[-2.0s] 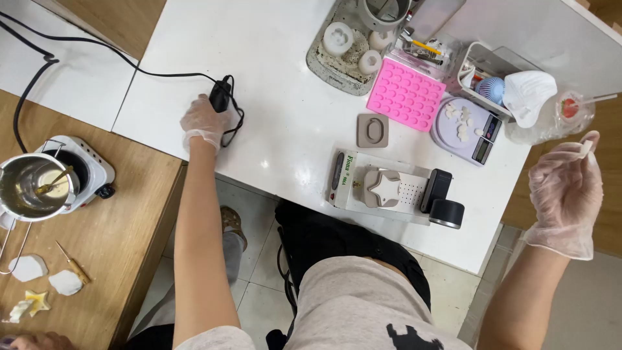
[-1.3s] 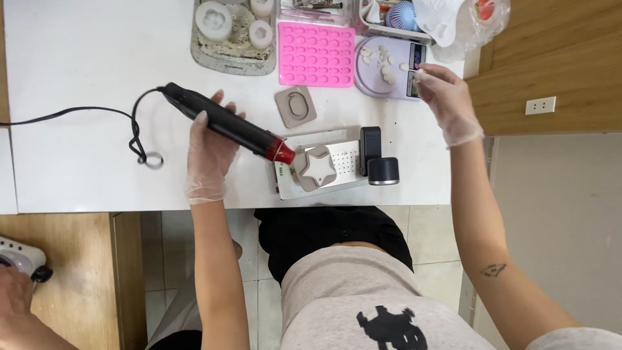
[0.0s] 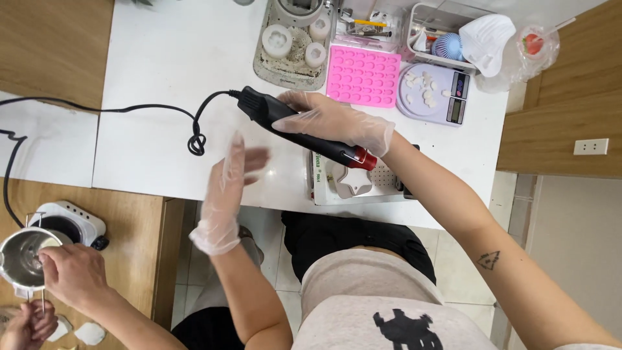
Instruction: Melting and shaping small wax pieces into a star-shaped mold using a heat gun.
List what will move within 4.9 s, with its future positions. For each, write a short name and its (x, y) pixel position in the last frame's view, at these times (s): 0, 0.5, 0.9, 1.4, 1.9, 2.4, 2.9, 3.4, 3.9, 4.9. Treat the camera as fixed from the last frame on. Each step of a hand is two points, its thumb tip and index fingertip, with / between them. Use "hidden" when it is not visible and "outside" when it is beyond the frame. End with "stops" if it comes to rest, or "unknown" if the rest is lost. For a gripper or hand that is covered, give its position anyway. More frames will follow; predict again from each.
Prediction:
black heat gun with red nozzle: (305, 128) (326, 127) (453, 95) (476, 83) (446, 108) (434, 112) (443, 100) (424, 85) (427, 94) (398, 109)
left hand: (233, 140)/(263, 148) (141, 86)/(158, 87) (44, 86)/(55, 92) (131, 92)/(188, 74) (443, 124)/(432, 105) (436, 131)/(435, 69) (447, 124)/(447, 70) (416, 76)/(407, 57) (433, 117)/(451, 64) (412, 97)/(407, 42)
right hand: (278, 125)/(269, 101) (306, 142)/(292, 95) (427, 109)/(432, 67) (427, 91)/(484, 46) (422, 109)/(436, 71) (437, 144)/(426, 107) (434, 131)/(472, 71) (418, 103)/(431, 62) (418, 132)/(424, 99) (403, 130)/(401, 110)

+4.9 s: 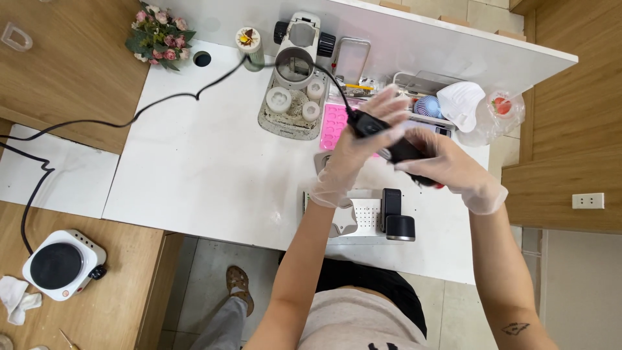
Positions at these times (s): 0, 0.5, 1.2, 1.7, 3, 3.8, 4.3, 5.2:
black heat gun with red nozzle: (395, 148) (401, 142) (390, 135) (389, 153) (390, 149) (399, 162) (362, 161) (322, 151)
left hand: (405, 136)/(400, 94) (404, 156)/(403, 126) (376, 117)/(365, 104) (397, 158)/(403, 125) (385, 139)/(383, 114) (346, 153)/(344, 137) (358, 142)/(357, 131) (303, 141)/(311, 128)
right hand: (401, 168)/(398, 150) (400, 170)/(404, 141) (385, 141)/(394, 120) (409, 163)/(388, 177) (385, 175)/(402, 129) (408, 134)/(402, 142) (368, 143)/(363, 148) (426, 178)/(420, 171)

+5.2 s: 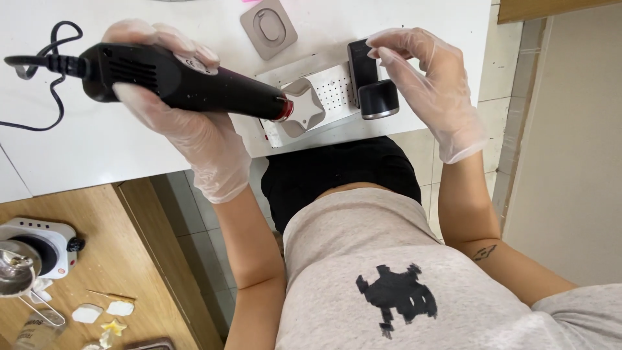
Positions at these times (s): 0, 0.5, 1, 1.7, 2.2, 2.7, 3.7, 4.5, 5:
black heat gun with red nozzle: (192, 86) (205, 73) (200, 67) (201, 61) (204, 59) (204, 67) (208, 61) (209, 58) (211, 65)
left hand: (135, 96)/(153, 40) (153, 87)/(170, 33) (132, 75)/(156, 32) (131, 63)/(160, 26) (141, 66)/(167, 37) (137, 70)/(166, 37) (140, 65)/(164, 22) stops
right hand: (384, 53)/(374, 41) outside outside/(379, 3) outside/(372, 15) unknown

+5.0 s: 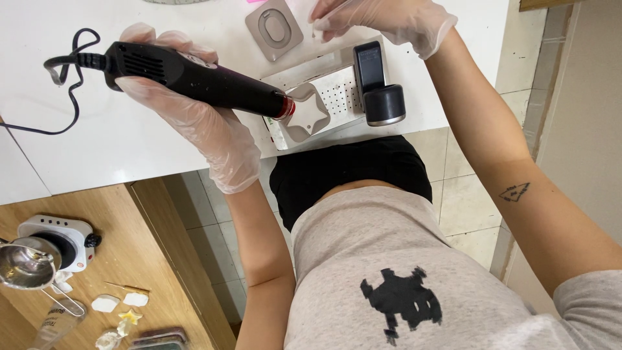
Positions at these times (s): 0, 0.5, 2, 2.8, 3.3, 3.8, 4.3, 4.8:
small white wax piece: (319, 31) (327, 40) (333, 37) (302, 65) (304, 66) (307, 64) (305, 69) (304, 98)
right hand: (325, 29)/(316, 20) (333, 45)/(321, 31) (342, 48)/(323, 28) (305, 63)/(296, 56) (308, 63)/(303, 55) (309, 64)/(308, 54) (307, 67)/(305, 59) (305, 96)/(301, 87)

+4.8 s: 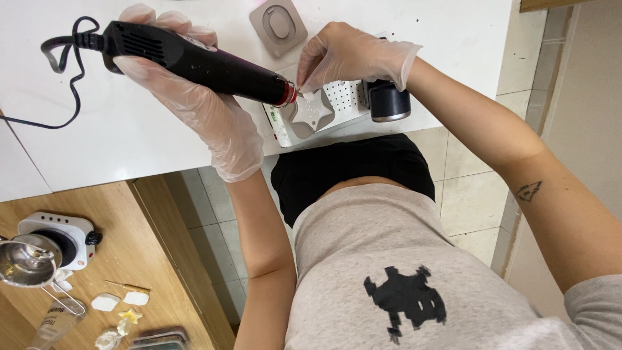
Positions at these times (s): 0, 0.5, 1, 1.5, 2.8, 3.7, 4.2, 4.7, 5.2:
black heat gun with red nozzle: (201, 65) (195, 69) (195, 69) (194, 71) (229, 120) (219, 127) stops
left hand: (135, 79)/(158, 29) (126, 86)/(151, 36) (123, 84)/(148, 33) (125, 89)/(155, 42) (246, 83)/(222, 80) (313, 126)/(299, 109) (313, 124)/(305, 113) (312, 123)/(306, 112) (308, 126)/(299, 114)
right hand: (308, 92)/(305, 82) (304, 94)/(298, 87) (306, 94)/(298, 87) (305, 88)/(299, 74) (305, 123)/(311, 91) (307, 107)/(312, 86) stops

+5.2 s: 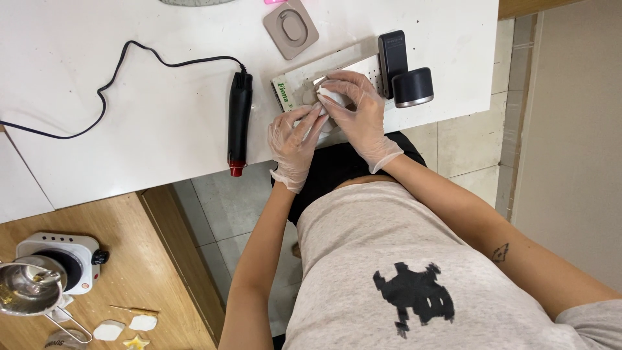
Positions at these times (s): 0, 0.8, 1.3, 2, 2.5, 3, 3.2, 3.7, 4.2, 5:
black heat gun with red nozzle: (239, 122) (237, 112) (227, 104) (214, 95) (252, 74) (256, 71) (256, 71) (253, 70) (246, 72) (241, 71)
small white wax piece: (325, 93) (348, 70) (349, 84) (351, 85) (352, 91) (353, 91) (353, 91) (351, 91) (334, 91) (333, 91)
left hand: (323, 120)/(318, 107) (250, 101)/(222, 86) (207, 67)/(213, 64) (141, 85)/(171, 79) (217, 49)/(214, 44) (225, 44)/(220, 40) (225, 44)/(221, 42) (222, 41)/(219, 44) (217, 41)/(212, 42) (210, 43)/(207, 42)
right hand: (324, 100)/(326, 85) (348, 75)/(347, 66) (350, 91)/(350, 77) (355, 95)/(353, 82) (354, 101)/(352, 86) (353, 101)/(352, 86) (354, 100)/(351, 86) (351, 100)/(351, 86) (332, 99)/(334, 87) (330, 98)/(334, 86)

